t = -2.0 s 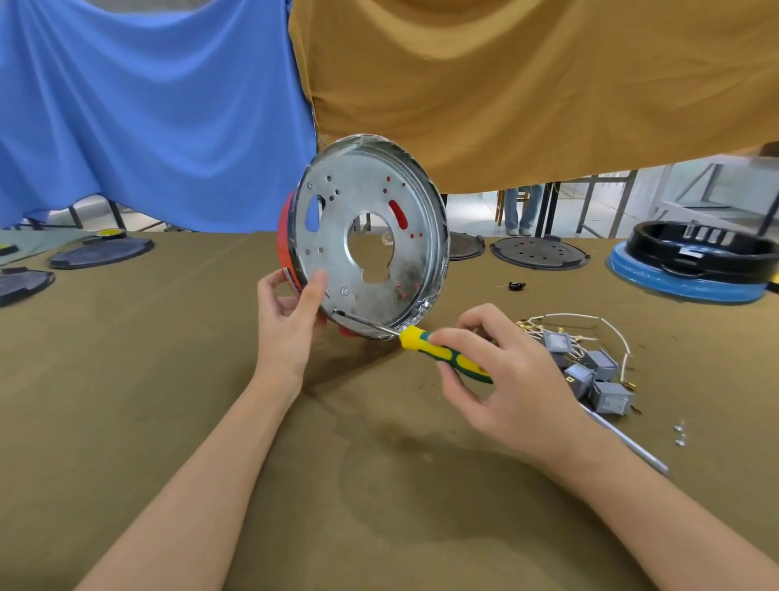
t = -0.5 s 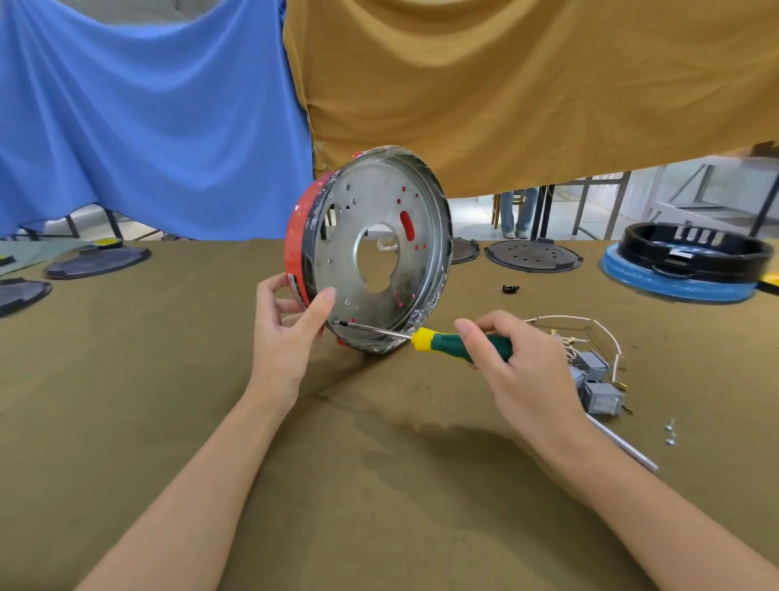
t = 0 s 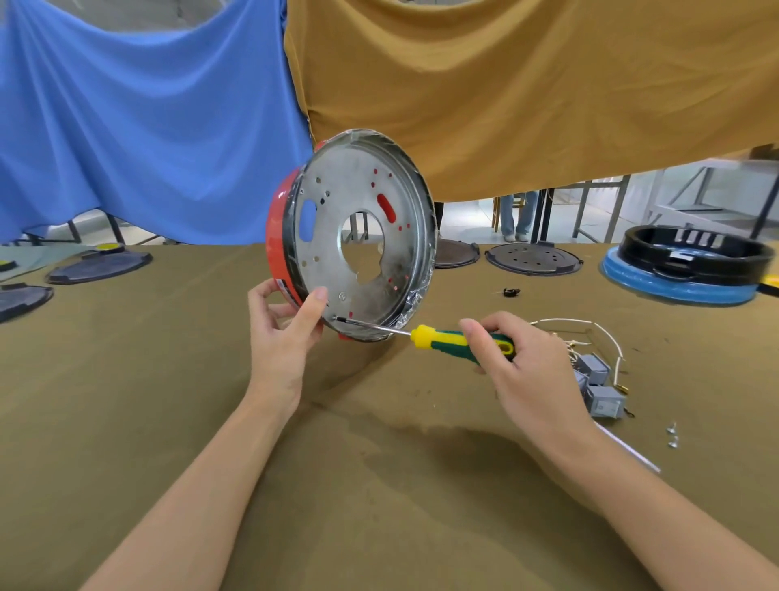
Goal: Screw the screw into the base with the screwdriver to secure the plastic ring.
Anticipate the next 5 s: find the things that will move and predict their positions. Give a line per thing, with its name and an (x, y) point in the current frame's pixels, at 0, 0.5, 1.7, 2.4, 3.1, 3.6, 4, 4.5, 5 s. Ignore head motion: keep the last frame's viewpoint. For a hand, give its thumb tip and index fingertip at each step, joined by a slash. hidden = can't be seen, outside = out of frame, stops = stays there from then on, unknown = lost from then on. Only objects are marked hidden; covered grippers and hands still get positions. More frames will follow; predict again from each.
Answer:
left hand: (324, 291)/(294, 279) (331, 295)/(294, 281) (339, 303)/(302, 281) (346, 301)/(304, 283) (335, 298)/(301, 285) (332, 296)/(299, 283) (337, 301)/(303, 283) (334, 298)/(302, 285) (333, 294)/(303, 288)
right hand: (466, 321)/(468, 342) (470, 320)/(475, 345) (480, 313)/(476, 355) (470, 324)/(474, 333) (468, 334)/(476, 319) (463, 327)/(467, 329) (474, 318)/(480, 352) (466, 320)/(473, 325) (465, 331)/(468, 316)

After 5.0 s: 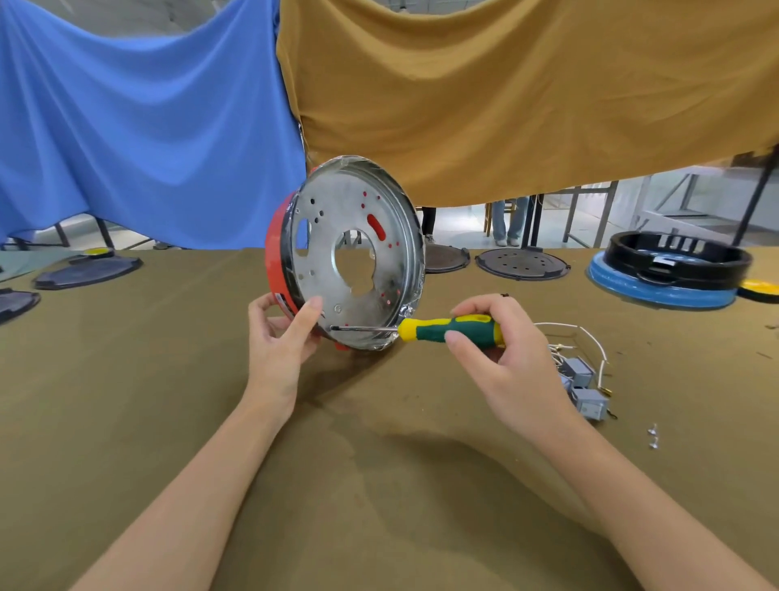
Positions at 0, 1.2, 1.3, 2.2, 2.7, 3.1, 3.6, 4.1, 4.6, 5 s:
round metal base with red plastic ring: (349, 252) (361, 263) (360, 260) (363, 261) (363, 256) (371, 266) (406, 280) (405, 281) (403, 285) (416, 273)
green and yellow screwdriver: (424, 330) (425, 353) (423, 351) (426, 348) (462, 295) (499, 293) (527, 298) (529, 301) (524, 311) (521, 321)
small silver screw: (332, 328) (338, 337) (336, 335) (341, 335) (302, 235) stops
left hand: (322, 299)/(293, 294) (331, 314)/(304, 298) (326, 310)/(300, 296) (332, 312)/(305, 297) (308, 294)/(298, 293) (295, 290)/(317, 289) (354, 349)/(353, 315) (349, 351)/(357, 320) (337, 336)/(338, 308) (382, 351)/(356, 293)
right hand: (452, 335)/(454, 320) (449, 331)/(465, 361) (443, 335)/(456, 348) (443, 332)/(453, 351) (494, 296)/(486, 294) (478, 307)/(482, 326) (477, 328)/(499, 322) (476, 333)/(497, 323) (471, 331)/(484, 324) (459, 347)/(473, 323)

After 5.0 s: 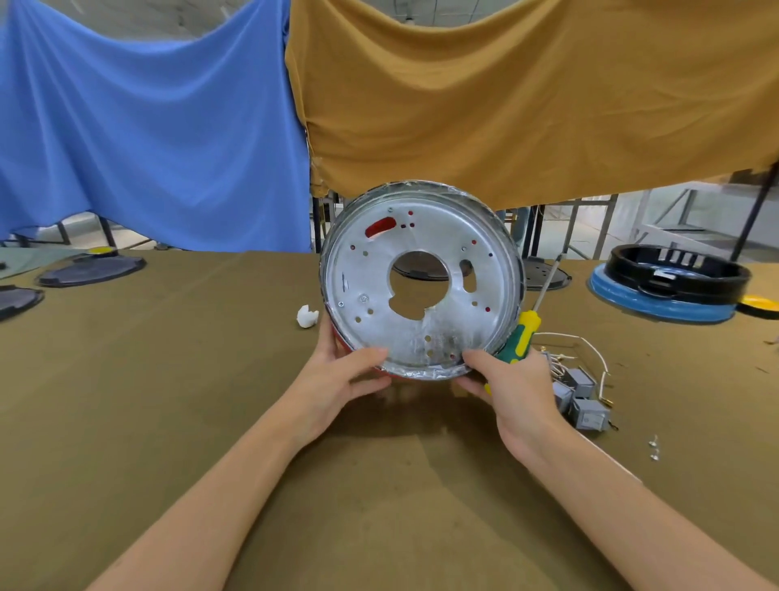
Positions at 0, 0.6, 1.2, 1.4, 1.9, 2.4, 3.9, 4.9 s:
round metal base with red plastic ring: (421, 280) (416, 260) (406, 246) (409, 248) (404, 246) (403, 244) (358, 268) (420, 277)
green and yellow screwdriver: (525, 330) (526, 323) (501, 334) (499, 340) (501, 344) (499, 339) (486, 355) (490, 417)
left hand: (386, 356)/(362, 298) (368, 345)/(351, 290) (339, 301)/(376, 291) (337, 297)/(372, 287) (329, 302)/(368, 289) (327, 305)/(364, 293) (332, 306)/(336, 311) (380, 344)/(385, 328)
right hand: (462, 354)/(476, 331) (462, 339)/(479, 319) (432, 341)/(436, 312) (432, 341)/(435, 313) (422, 349)/(428, 325) (426, 350)/(431, 323) (483, 367)/(493, 369) (661, 458)/(651, 453)

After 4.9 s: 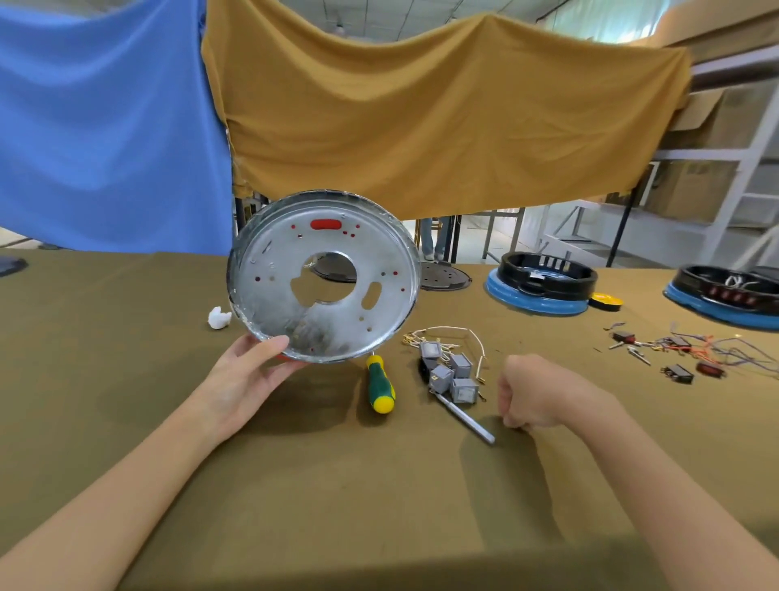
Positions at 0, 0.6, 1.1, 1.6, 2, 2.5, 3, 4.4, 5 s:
round metal base with red plastic ring: (324, 277) (334, 269) (345, 274) (351, 276) (355, 278) (353, 278) (354, 278) (354, 273) (290, 253)
small silver screw: hidden (320, 333) (319, 347) (318, 352) (318, 354) (321, 350) hidden hidden (282, 321)
left hand: (284, 338)/(293, 324) (284, 332)/(280, 312) (299, 332)/(285, 312) (305, 335)/(285, 308) (306, 337)/(289, 307) (305, 336)/(288, 304) (304, 333)/(300, 310) (307, 342)/(298, 310) (261, 313)/(265, 299)
right hand: (512, 419)/(506, 416) (325, 335)/(326, 334) (325, 347)/(325, 342) (329, 351)/(320, 351) (329, 352)/(321, 352) (328, 351)/(325, 351) (329, 345)/(320, 348) (323, 345)/(331, 348) (386, 300)/(388, 315)

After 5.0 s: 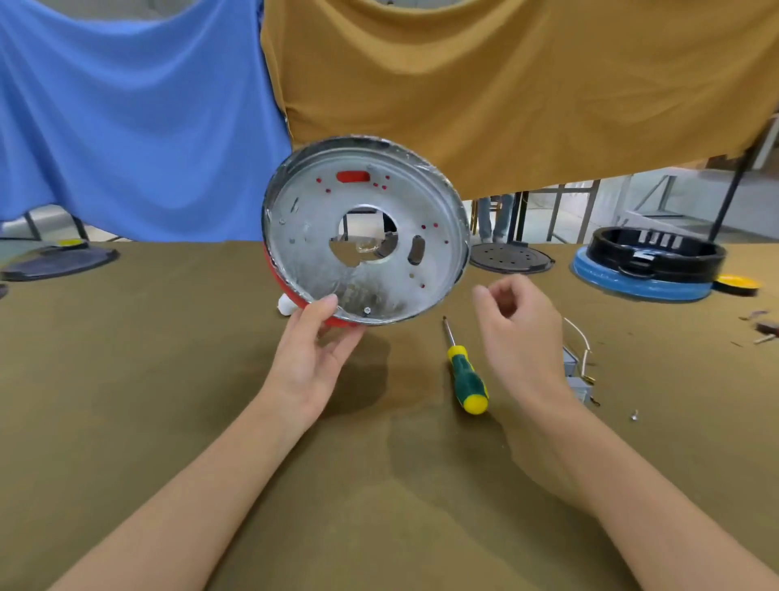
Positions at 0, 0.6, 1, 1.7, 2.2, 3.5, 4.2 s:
round metal base with red plastic ring: (365, 232) (349, 232) (406, 232) (449, 239) (343, 214) (362, 227) (360, 237)
green and yellow screwdriver: (461, 366) (486, 319) (472, 301) (453, 302) (440, 344) (433, 346) (436, 339)
small silver screw: (366, 310) (366, 310) (366, 310) (359, 304) (354, 300) (349, 311) (350, 318)
left hand: (336, 299)/(339, 284) (329, 300)/(327, 284) (370, 325)/(360, 287) (398, 341)/(392, 299) (337, 310)/(314, 285) (342, 325)/(309, 281) (339, 323)/(309, 287)
right hand: (478, 283)/(480, 301) (486, 331)/(487, 310) (433, 334)/(460, 332) (423, 327)/(446, 314) (432, 356)/(427, 328) (447, 361)/(437, 335) (455, 324)/(463, 334)

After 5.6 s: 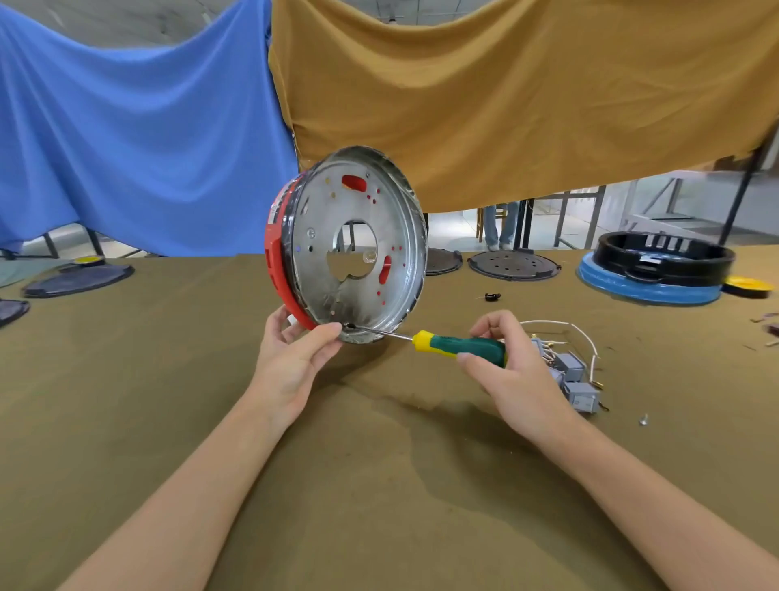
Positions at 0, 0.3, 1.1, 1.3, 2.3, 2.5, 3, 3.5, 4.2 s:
round metal base with red plastic ring: (349, 245) (363, 247) (354, 251) (356, 252) (354, 250) (358, 252) (356, 253) (368, 250) (358, 242)
right hand: (460, 353)/(471, 338) (471, 328)/(471, 360) (461, 354)/(469, 332) (464, 341)/(471, 340) (463, 353)/(471, 334) (462, 344)/(470, 337) (459, 355)/(465, 333) (468, 334)/(470, 349) (456, 354)/(464, 342)

